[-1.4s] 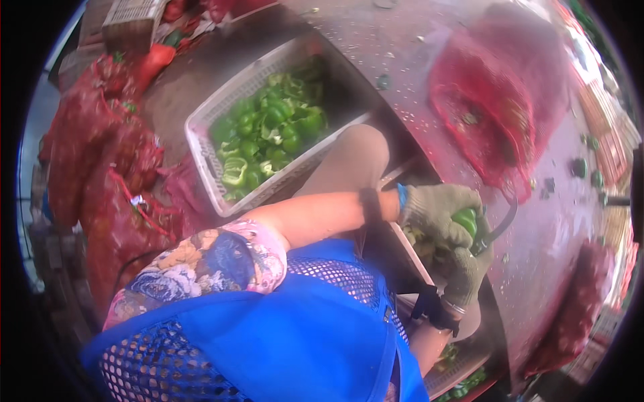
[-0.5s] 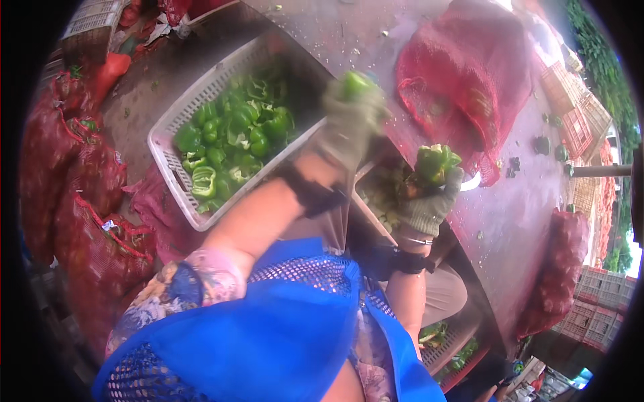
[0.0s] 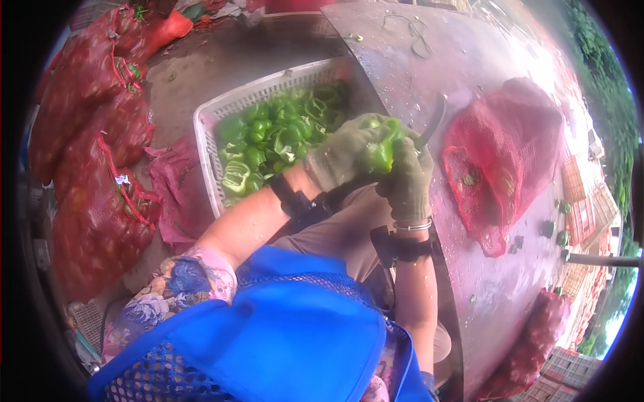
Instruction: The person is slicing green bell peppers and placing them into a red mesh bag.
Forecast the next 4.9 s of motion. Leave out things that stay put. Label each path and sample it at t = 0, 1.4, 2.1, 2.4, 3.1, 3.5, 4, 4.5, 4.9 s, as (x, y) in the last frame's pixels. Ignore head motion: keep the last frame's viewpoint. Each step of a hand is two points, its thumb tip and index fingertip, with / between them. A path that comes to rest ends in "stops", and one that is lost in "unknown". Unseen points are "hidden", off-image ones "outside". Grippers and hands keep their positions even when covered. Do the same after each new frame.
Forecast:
curved knife: (431, 126) (476, 234) (526, 242) (505, 239) (497, 271) (463, 232) (483, 253) (487, 265) (490, 275)
red mesh bag: (503, 156) (503, 156) (506, 161) (500, 164) (494, 167) stops
green bell pepper: hidden hidden hidden (482, 206) (478, 210) (463, 204) (471, 213) (464, 207) (485, 249)
left hand: (392, 134)/(404, 129) (298, 132)/(295, 105) (496, 221)/(507, 211) (466, 216)/(481, 205) (473, 217)/(487, 192) (452, 211)/(470, 184) (465, 220)/(477, 198) (455, 230)/(471, 214) (452, 220)/(460, 201)
right hand: (400, 140)/(391, 132) (453, 239)/(465, 233) (513, 239)/(509, 241) (493, 236)/(488, 240) (486, 266)/(485, 268) (452, 239)/(448, 242) (469, 250)/(466, 253) (466, 199)/(474, 206) (490, 247)/(479, 253)

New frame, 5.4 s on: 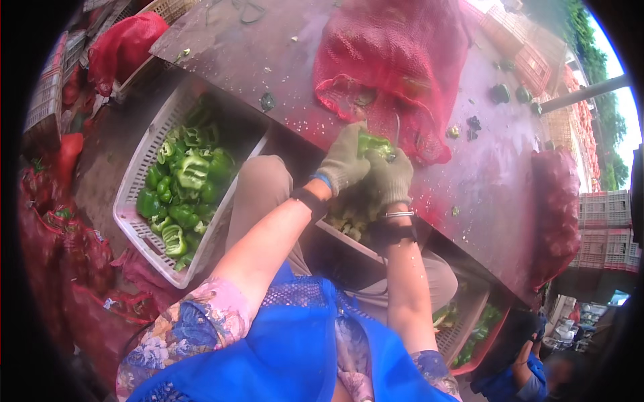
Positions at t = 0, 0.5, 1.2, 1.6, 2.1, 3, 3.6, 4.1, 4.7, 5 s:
curved knife: (396, 139) (428, 137) (454, 107) (447, 112) (426, 109) (406, 151) (401, 151) (398, 174) hidden hidden
red mesh bag: (390, 70) (390, 70) (397, 54) (404, 58) (394, 59) stops
green bell pepper: (415, 88) (415, 88) (415, 88) (417, 98) (410, 102) (391, 136) (387, 138) (386, 135) (375, 121) (378, 109)
left hand: (362, 156)/(360, 125) (356, 145)/(358, 117) (378, 128)/(380, 106) (412, 109)/(404, 80) (411, 115)/(400, 85) (382, 146)/(385, 106) (379, 139)/(376, 111) (378, 133)/(376, 111) (384, 131)/(378, 103) (383, 120)/(373, 105)
right hand: (369, 148)/(387, 143) (403, 142)/(395, 145) (438, 127)/(445, 115) (429, 123)/(434, 117) (408, 120)/(410, 114) (379, 164)/(379, 157) (371, 165)/(371, 157) (376, 196)/(375, 202) (386, 125)/(384, 120) (394, 99)/(387, 109)

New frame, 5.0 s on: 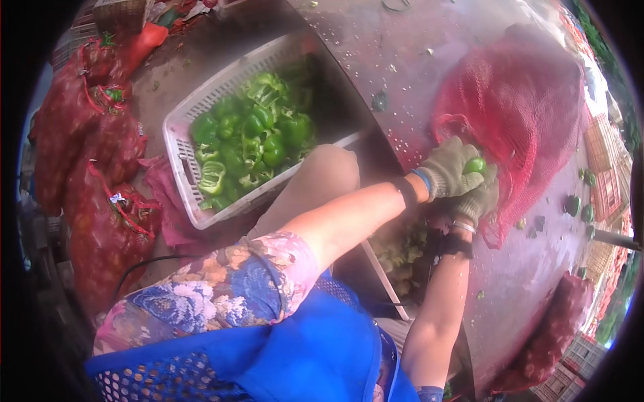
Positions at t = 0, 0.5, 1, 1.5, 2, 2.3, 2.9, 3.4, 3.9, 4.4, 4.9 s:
curved knife: hidden hidden (509, 201) (515, 135) (493, 194) (481, 217) (496, 209) (486, 204) (477, 213) (468, 223) (476, 229)
green bell pepper: (474, 166) (456, 172) (430, 165) (425, 155) (452, 198) (452, 184) (462, 190) (456, 192) (459, 191) (451, 187) (291, 76)
left hand: (474, 180)/(472, 159) (441, 179)/(443, 143) (429, 164)/(432, 136) (432, 162)/(437, 133) (455, 206)/(474, 186) (458, 186)/(461, 167) (458, 193)/(463, 187) (453, 198)/(459, 193) (453, 188)/(455, 182) (449, 187)/(451, 183) (293, 104)/(292, 88)
right hand: (491, 162)/(478, 166) (477, 162)/(470, 166) (479, 179)/(482, 178) (461, 136)/(470, 134) (441, 220)/(442, 207) (457, 206)/(444, 198) (469, 199)/(465, 196) (464, 202)/(458, 195) (444, 206)/(447, 197) (443, 215)/(455, 212) (447, 227)/(474, 228)

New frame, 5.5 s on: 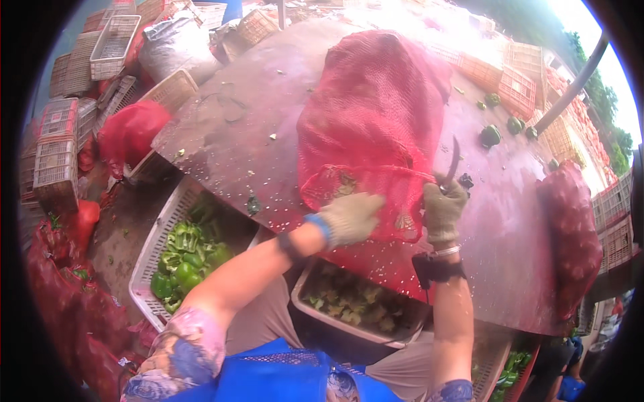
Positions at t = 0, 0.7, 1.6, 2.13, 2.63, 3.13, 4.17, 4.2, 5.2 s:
curved knife: (453, 166) (444, 135) (469, 148) (436, 147) (433, 181) (458, 192) (388, 252) (384, 248) hidden
red mesh bag: (372, 131) (381, 120) (387, 120) (387, 129) (378, 140) (373, 153) stops
green bell pepper: hidden hidden hidden hidden hidden (396, 172) (368, 228) stops
left hand: (370, 213)/(373, 199) (359, 109)/(351, 110) (350, 117)/(337, 115) (364, 126)/(352, 113) (376, 186)/(370, 164) (385, 195)/(392, 160) (359, 217)/(347, 207) (358, 218)/(348, 206) (347, 237)/(347, 221)
right hand: (428, 184)/(427, 175) (432, 148)/(430, 145) (458, 159)/(460, 159) (426, 154)/(421, 157) (411, 203)/(434, 168) (443, 211)/(444, 209) (379, 266)/(387, 260) (375, 264)/(383, 258) (373, 214)/(399, 206)

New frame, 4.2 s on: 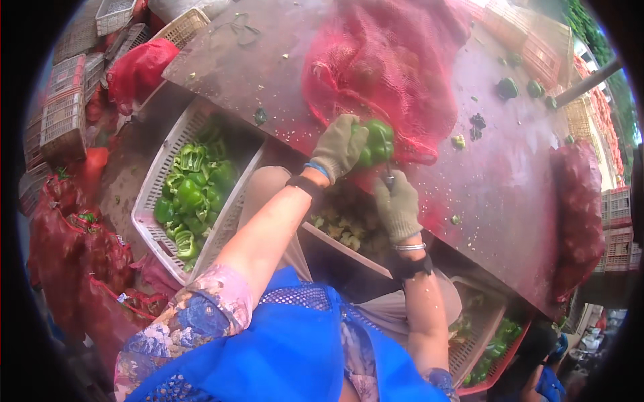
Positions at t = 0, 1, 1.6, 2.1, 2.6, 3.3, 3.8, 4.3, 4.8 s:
curved knife: (388, 166) hidden hidden (417, 133) (395, 105) (394, 141) (412, 146) (432, 161) (391, 153)
green bell pepper: (374, 143) (371, 144) (385, 145) (382, 143) (366, 152) (352, 146) (356, 145) (367, 142) (345, 168)
left hand: (364, 131)/(355, 121) (351, 151)/(353, 134) (231, 146)/(231, 109) (372, 149)/(386, 125) (363, 169)/(372, 149) (359, 161)/(343, 129) (358, 158)/(357, 131) (354, 133)/(340, 122) (263, 164)/(234, 119)
right hand: (378, 180)/(387, 176) (380, 130)/(406, 127) (387, 146)/(409, 138) (393, 138)/(402, 139) (390, 116)/(399, 126) (365, 154)/(367, 155) (357, 172)/(373, 159) (380, 158)/(375, 158) (351, 177)/(368, 164)

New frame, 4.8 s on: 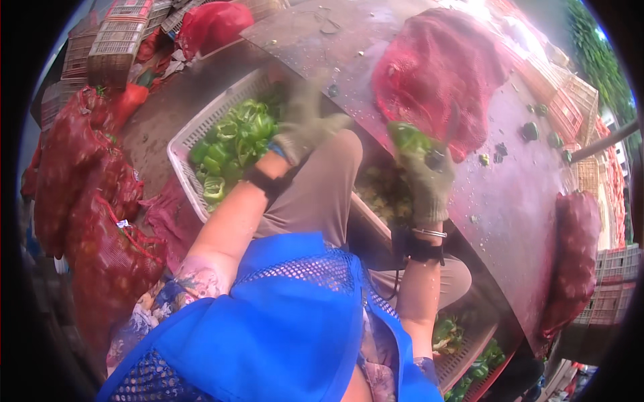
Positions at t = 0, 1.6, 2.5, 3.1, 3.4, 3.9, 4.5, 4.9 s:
curved knife: (446, 136) (459, 149) (469, 111) (473, 148) (448, 152) (452, 143) (419, 187) (459, 150)
green bell pepper: hidden hidden hidden (420, 135) (421, 158) (434, 148) stops
left hand: (345, 119)/(333, 77) (334, 100)/(330, 84) (423, 104)/(423, 85) (428, 135)/(420, 110) (422, 136)/(430, 152) (432, 138)/(436, 123) (430, 136)/(434, 122) (429, 146)/(430, 134)
right hand: (414, 145)/(426, 141) (433, 150)/(453, 150) (457, 118)/(467, 117) (458, 151)/(464, 155) (423, 164)/(432, 156) (436, 150)/(434, 159) (408, 196)/(411, 203) (440, 145)/(437, 155)

